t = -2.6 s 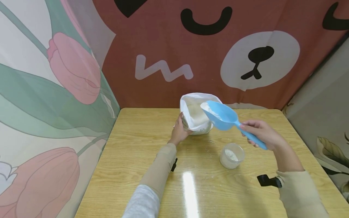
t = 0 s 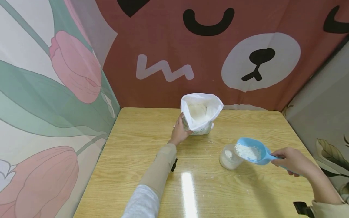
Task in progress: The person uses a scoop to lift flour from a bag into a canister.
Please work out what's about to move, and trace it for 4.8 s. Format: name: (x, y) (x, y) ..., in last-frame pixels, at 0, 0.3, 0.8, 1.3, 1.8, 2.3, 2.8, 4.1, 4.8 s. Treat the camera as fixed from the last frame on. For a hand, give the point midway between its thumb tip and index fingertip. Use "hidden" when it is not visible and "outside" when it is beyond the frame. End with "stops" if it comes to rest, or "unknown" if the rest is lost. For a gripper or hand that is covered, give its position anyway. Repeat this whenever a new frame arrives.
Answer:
blue plastic scoop: (260, 154) (258, 154) (258, 153) (256, 153) (254, 153) (253, 152) (252, 151) (251, 151) (251, 154)
right hand: (272, 160) (271, 160) (270, 160) (267, 159) (264, 159) (262, 159) (261, 160) (261, 162) (263, 163)

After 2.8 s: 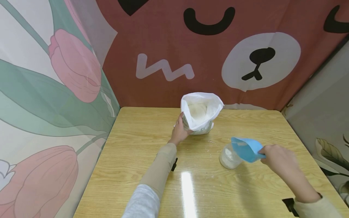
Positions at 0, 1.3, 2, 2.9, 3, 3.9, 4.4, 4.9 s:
blue plastic scoop: (252, 151) (251, 151) (252, 154) (254, 146) (254, 143) (248, 123) (232, 116) (218, 115)
right hand: (262, 159) (262, 161) (263, 162) (266, 157) (266, 155) (259, 136) (244, 129) (230, 126)

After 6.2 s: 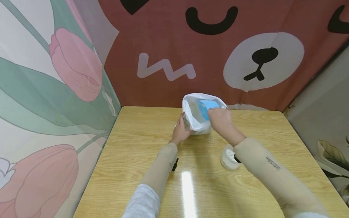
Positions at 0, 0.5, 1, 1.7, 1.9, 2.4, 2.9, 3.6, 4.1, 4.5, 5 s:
blue plastic scoop: (209, 110) (206, 108) (202, 111) (201, 113) (202, 113) (204, 113) (201, 112) (203, 112) (206, 112) (209, 113) (211, 114)
right hand: (216, 117) (209, 117) (206, 118) (209, 118) (212, 118) (212, 117) (207, 118) (209, 115) (212, 116) (216, 118) (219, 118)

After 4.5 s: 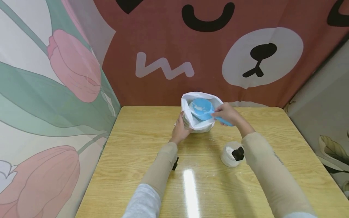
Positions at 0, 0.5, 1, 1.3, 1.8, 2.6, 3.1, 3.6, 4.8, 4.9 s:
blue plastic scoop: (207, 111) (209, 112) (211, 112) (211, 113) (215, 115) (236, 125) (252, 134) (262, 147) (259, 151) (259, 150)
right hand: (214, 116) (217, 116) (220, 117) (221, 119) (227, 121) (249, 134) (265, 145) (275, 156) (272, 157) (272, 156)

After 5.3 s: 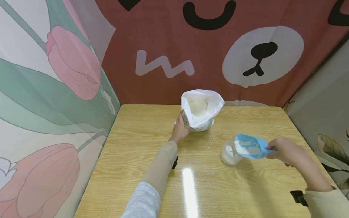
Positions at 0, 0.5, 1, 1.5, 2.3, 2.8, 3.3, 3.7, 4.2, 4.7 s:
blue plastic scoop: (257, 148) (255, 148) (253, 147) (250, 146) (252, 147) (254, 147) (254, 148) (253, 147) (255, 141) (259, 143)

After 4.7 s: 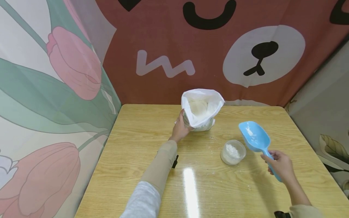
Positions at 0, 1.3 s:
blue plastic scoop: (259, 142) (254, 152)
right hand: (266, 154) (260, 163)

